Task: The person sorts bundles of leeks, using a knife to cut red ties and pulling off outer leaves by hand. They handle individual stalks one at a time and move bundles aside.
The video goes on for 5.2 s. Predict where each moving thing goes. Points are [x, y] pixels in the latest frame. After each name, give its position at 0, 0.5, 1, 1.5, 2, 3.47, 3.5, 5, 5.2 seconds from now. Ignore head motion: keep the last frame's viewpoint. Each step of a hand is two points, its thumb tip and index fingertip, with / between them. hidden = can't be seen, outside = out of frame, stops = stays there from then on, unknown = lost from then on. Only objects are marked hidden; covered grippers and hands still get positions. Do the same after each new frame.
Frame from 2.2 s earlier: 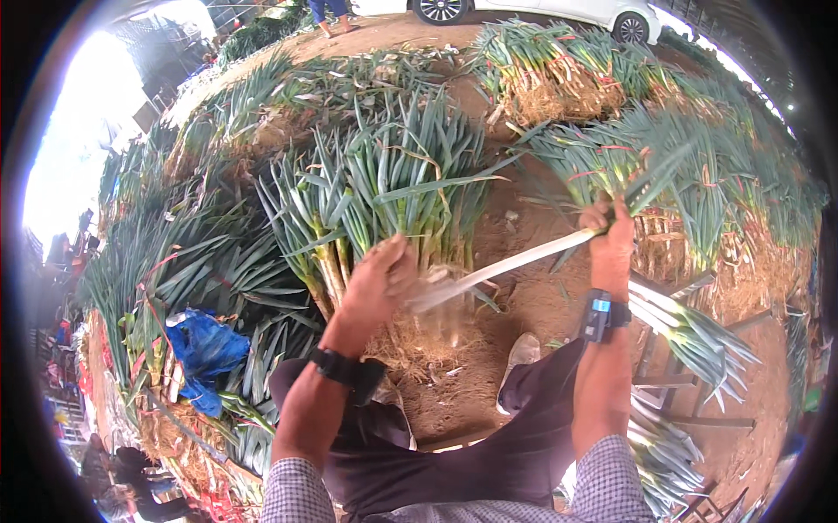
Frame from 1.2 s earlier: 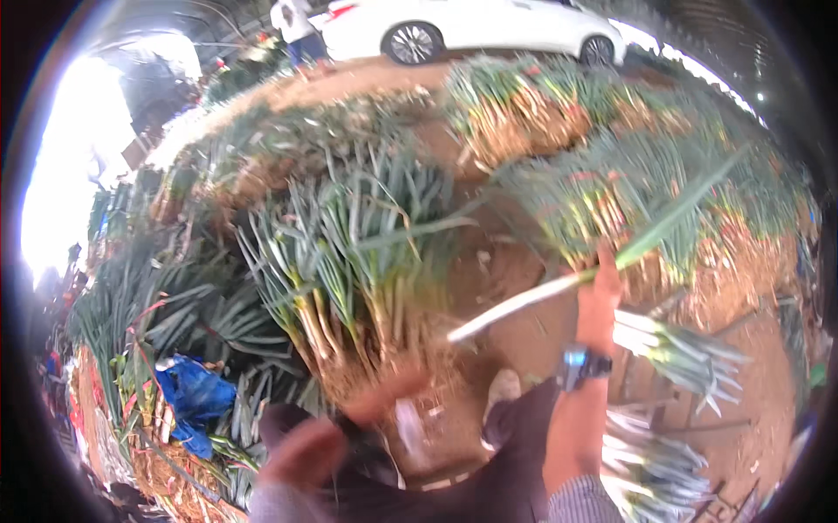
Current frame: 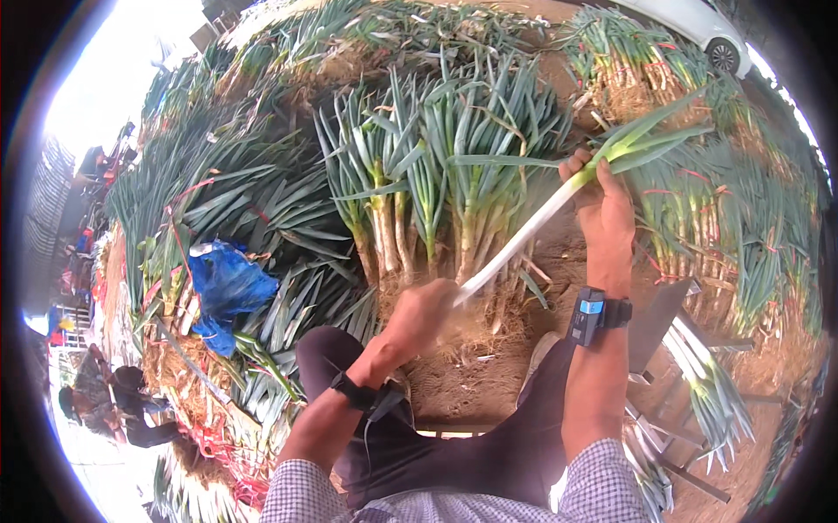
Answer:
long slender leek: [574, 186] [511, 165] [242, 287] [209, 516] outside hidden hidden hidden hidden
left hand: [452, 296]/[457, 284] [305, 266]/[311, 265] [241, 322]/[219, 303] outside [328, 487]/[321, 484] [563, 343]/[554, 285] [519, 297]/[514, 256] [449, 378]/[442, 345] [485, 314]/[482, 290]
right hand: [603, 159]/[593, 153] [540, 142]/[535, 135] [297, 277]/[281, 265] [274, 288]/[269, 275] [324, 218]/[325, 202] [548, 241]/[558, 213] [555, 242]/[565, 215] [535, 209]/[533, 196] [546, 223]/[548, 210]

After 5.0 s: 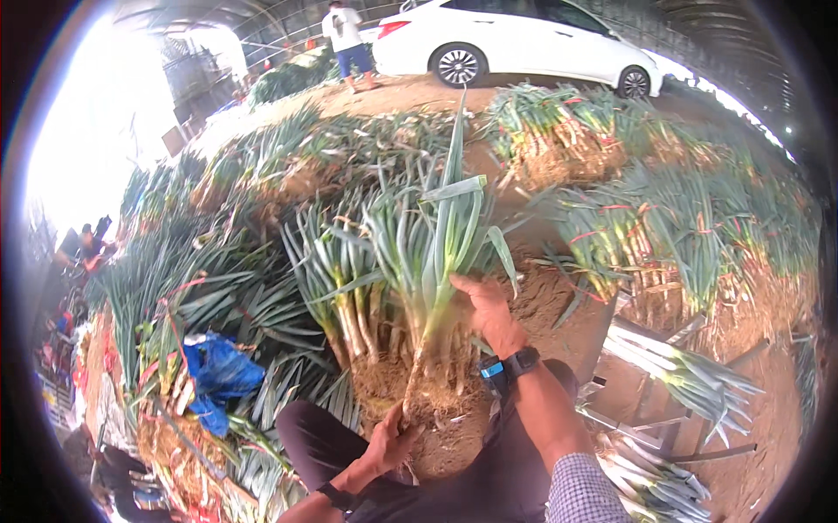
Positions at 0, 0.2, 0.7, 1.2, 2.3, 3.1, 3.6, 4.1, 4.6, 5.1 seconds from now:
thick leek with broad green leaves: [433, 318] [445, 320] [442, 341] [433, 334] [421, 333] [427, 339] [427, 343] [427, 345] [430, 338] [458, 316]
left hand: [419, 422]/[409, 397] [437, 362]/[433, 347] [426, 374]/[423, 355] [410, 365]/[416, 358] [412, 361]/[405, 345] [412, 367]/[409, 349] [413, 370]/[408, 351] [410, 371]/[407, 351] [424, 359]/[425, 349] [448, 350]/[453, 338]
right hand: [455, 272]/[454, 265] [467, 281]/[469, 273] [515, 256]/[537, 224] [633, 211]/[636, 214] [500, 250]/[499, 260] [505, 230]/[508, 227] [501, 247]/[518, 254] [504, 258]/[506, 256] [564, 251]/[569, 253] [466, 278]/[467, 276]

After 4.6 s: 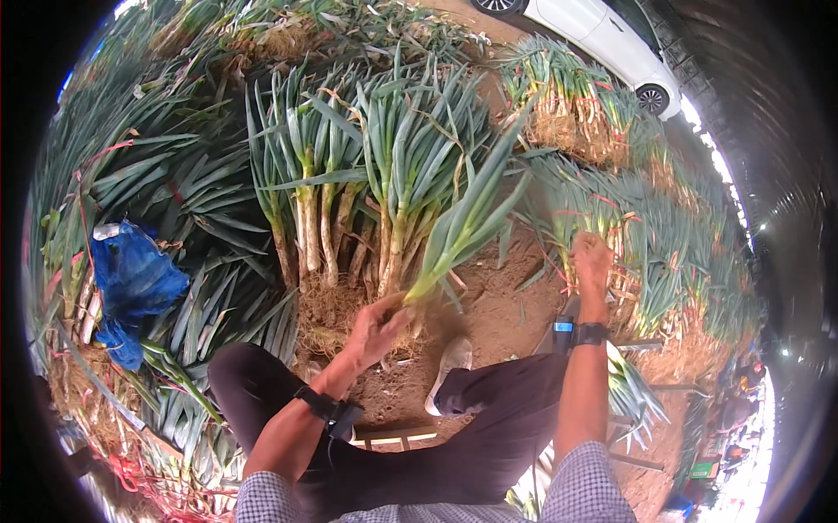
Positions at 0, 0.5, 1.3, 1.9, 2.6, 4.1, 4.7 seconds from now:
thick leek with broad green leaves: [424, 284] [474, 271] [499, 245] [530, 241] [516, 253] [473, 225] [486, 223]
outer leek leaf with sheath: hidden hidden hidden hidden [490, 331] hidden [473, 317]
left hand: [414, 311]/[411, 294] [456, 311]/[456, 294] [499, 261]/[494, 248] [421, 283]/[411, 293] [499, 256]/[501, 258] [453, 232]/[466, 237] [460, 248]/[467, 249]
right hand: [578, 233]/[578, 236] [501, 232]/[493, 225] [500, 228]/[500, 215] [571, 214]/[555, 207] [544, 219]/[525, 213] [462, 277]/[470, 282] [483, 238]/[479, 249]

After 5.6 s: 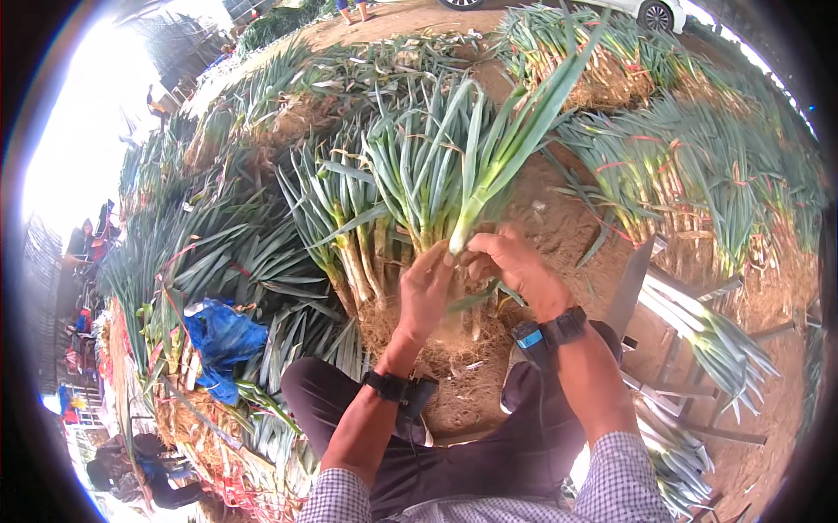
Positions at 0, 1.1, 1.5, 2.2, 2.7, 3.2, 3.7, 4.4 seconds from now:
thick leek with broad green leaves: [465, 222] [546, 191] [603, 205] [635, 192] [626, 182] [527, 194] [503, 213] [512, 219]
outer leek leaf with sheath: [467, 302] [454, 321] [451, 326] [470, 356] hidden hidden hidden hidden
left hand: [450, 255]/[446, 241] [469, 297]/[483, 290] [414, 327]/[416, 327] [429, 391]/[436, 381] [315, 60]/[318, 30] [468, 188]/[465, 202] [461, 198]/[468, 205] [455, 274]/[447, 252]
right hand: [471, 240]/[462, 240] [537, 155]/[536, 169] [618, 162]/[613, 177] [640, 181]/[633, 178] [623, 171]/[623, 171] [529, 180]/[530, 175] [495, 199]/[498, 192] [530, 167]/[517, 170]

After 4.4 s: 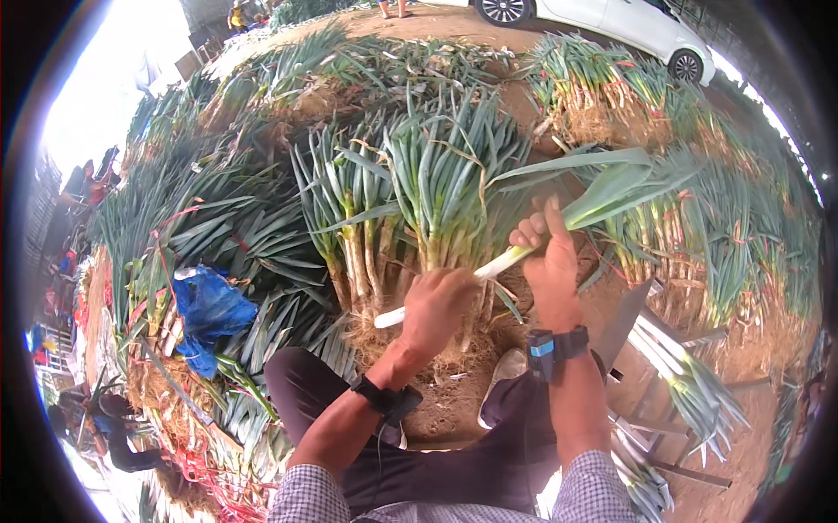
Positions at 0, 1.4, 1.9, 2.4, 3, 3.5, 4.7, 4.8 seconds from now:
thick leek with broad green leaves: [530, 245] [572, 237] [558, 238] [514, 291] [351, 355] [174, 522] hidden hidden
left hand: [465, 287]/[462, 264] [440, 312]/[441, 309] [449, 343]/[449, 342] [359, 369]/[365, 366] [275, 431]/[276, 419] outside [338, 223]/[343, 214] [346, 221]/[351, 214]
right hand: [558, 199]/[543, 199] [591, 197]/[580, 201] [582, 192]/[571, 196] [625, 191]/[610, 184] [510, 160]/[497, 153] unknown

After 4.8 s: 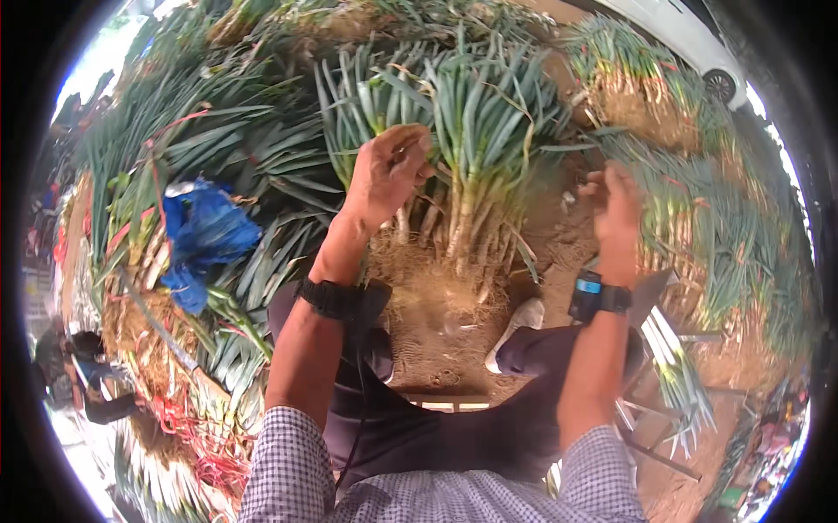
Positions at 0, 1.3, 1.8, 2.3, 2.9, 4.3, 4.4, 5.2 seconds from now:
thin leek with muddy roots: hidden [488, 178] [497, 173] [521, 170] [590, 131] [533, 201] [536, 203] [508, 150]
left hand: [426, 142]/[425, 135] [416, 190]/[413, 180] [434, 203]/[434, 183] [434, 219]/[432, 202] [463, 236]/[464, 226] [512, 272]/[513, 271] [510, 270]/[510, 269] [487, 244]/[484, 225]
right hand: [612, 167]/[602, 168] [434, 235]/[442, 241] [465, 216]/[469, 220] [496, 218]/[498, 222] [588, 186]/[573, 195] [545, 163]/[554, 169] [550, 162]/[558, 168] [602, 256]/[601, 236]

